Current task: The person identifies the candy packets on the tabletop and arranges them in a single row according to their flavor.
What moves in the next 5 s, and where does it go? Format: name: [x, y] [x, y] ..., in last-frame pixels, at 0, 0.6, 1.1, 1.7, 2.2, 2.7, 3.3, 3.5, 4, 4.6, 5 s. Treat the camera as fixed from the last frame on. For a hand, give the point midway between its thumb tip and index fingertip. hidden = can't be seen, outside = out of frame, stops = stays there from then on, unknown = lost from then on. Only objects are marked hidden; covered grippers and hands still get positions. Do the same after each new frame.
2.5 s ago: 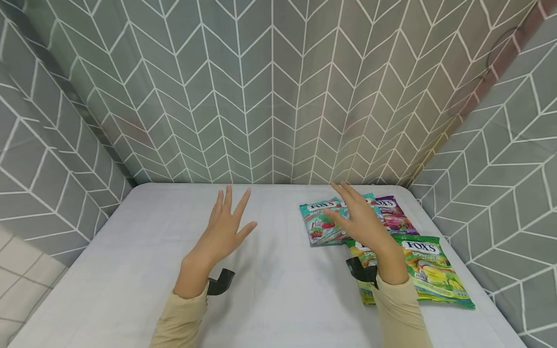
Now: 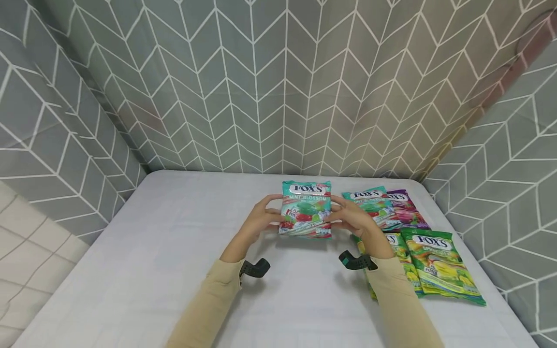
teal Fox's Mint Blossom candy packet: [305, 209] [303, 208] [303, 209] [302, 209] [297, 210] [231, 209] [199, 210] stops
left hand: [282, 208] [278, 206] [278, 207] [277, 208] [273, 211] [208, 210] [171, 209] [172, 210] [174, 210] [175, 199] [292, 189]
right hand: [327, 207] [318, 209] [317, 209] [316, 211] [311, 213] [246, 212] [214, 215] [216, 217] [218, 219] [232, 216] [325, 197]

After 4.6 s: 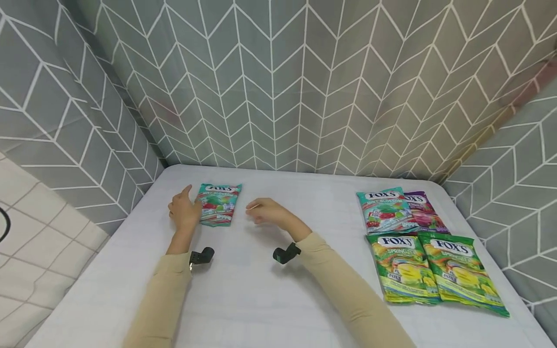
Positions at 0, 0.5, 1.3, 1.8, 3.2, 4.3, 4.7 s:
teal Fox's Mint Blossom candy packet: [386, 211] [386, 211] [384, 213] [374, 209] [313, 195] [312, 195] [307, 200]
left hand: [191, 192] [305, 186] [358, 213] [351, 208] [291, 197] [290, 197] [282, 200]
right hand: [245, 211] [339, 195] [399, 213] unknown

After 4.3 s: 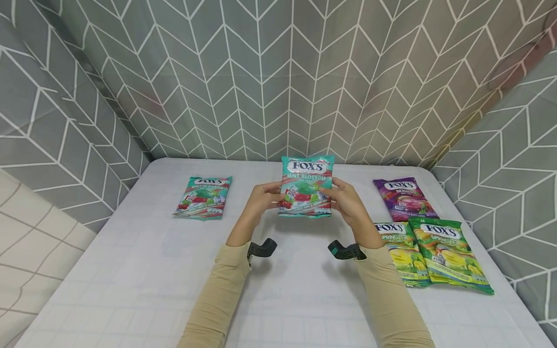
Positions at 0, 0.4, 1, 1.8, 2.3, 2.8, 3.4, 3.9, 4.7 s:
teal Fox's Mint Blossom candy packet: [305, 187] [300, 191] [247, 195] [245, 196] stops
left hand: [283, 189] [274, 192] [228, 193] [224, 191] [223, 191] [223, 192] [222, 191] [223, 183] [329, 213]
right hand: [321, 182] [311, 189] [260, 195] [255, 191] [254, 193] [255, 191] [257, 193] [260, 201] [366, 226]

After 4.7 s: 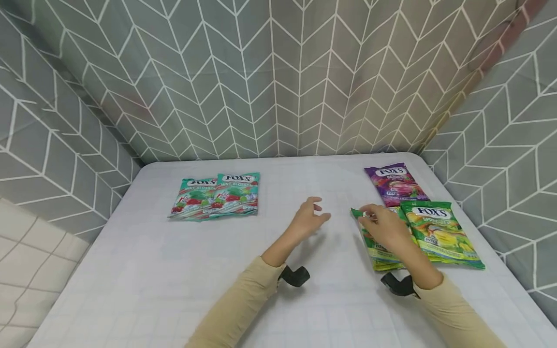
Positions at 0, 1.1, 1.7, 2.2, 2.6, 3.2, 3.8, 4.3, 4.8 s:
green Fox's Spring Tea candy packet: [383, 241] [387, 238] [381, 238] [353, 223] [326, 207] [303, 196] [306, 199] stops
left hand: [322, 205] [368, 241] [360, 235] [335, 221] [305, 207] [285, 203] [290, 205] [291, 203] [288, 206]
right hand: [359, 215] [407, 226] [405, 227] [378, 217] [349, 203] [319, 190] [320, 193] [321, 192] [318, 195]

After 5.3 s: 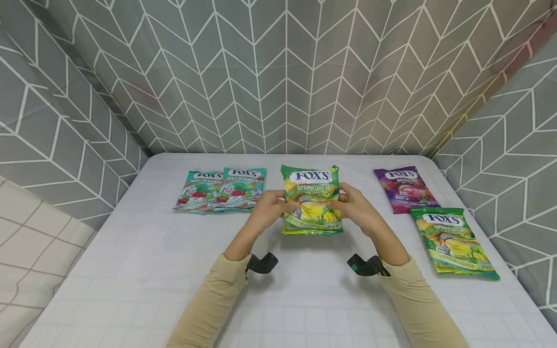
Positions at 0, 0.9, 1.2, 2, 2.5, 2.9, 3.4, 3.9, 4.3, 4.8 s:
green Fox's Spring Tea candy packet: [312, 200] [312, 199] [308, 197] [284, 189] stops
left hand: [296, 205] [294, 205] [291, 199] [261, 180] [264, 184] [263, 186] [266, 185] [263, 186] [263, 187] [290, 181]
right hand: [327, 194] [328, 190] [321, 190] [296, 184] [296, 183] [295, 184] [294, 185] [294, 185] [295, 185] [320, 196]

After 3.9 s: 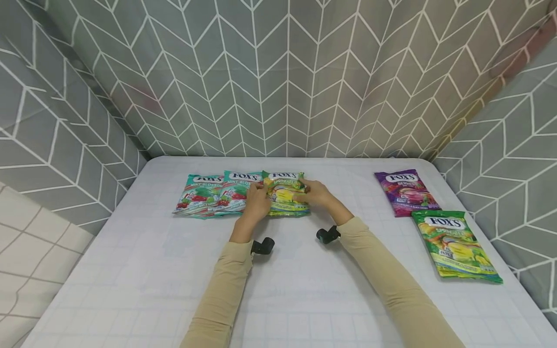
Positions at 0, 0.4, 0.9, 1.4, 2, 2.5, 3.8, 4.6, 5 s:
green Fox's Spring Tea candy packet: [455, 246] [455, 246] [455, 246] [455, 246] [453, 242] [451, 251] [378, 230] [336, 203] [334, 202]
left hand: [264, 189] [264, 190] [292, 184] [371, 211] [426, 249] [424, 255] [356, 224] [313, 200] [311, 200]
right hand: [295, 188] [296, 188] [322, 199] [406, 218] [484, 240] [479, 248] [403, 225] [354, 196] [351, 196]

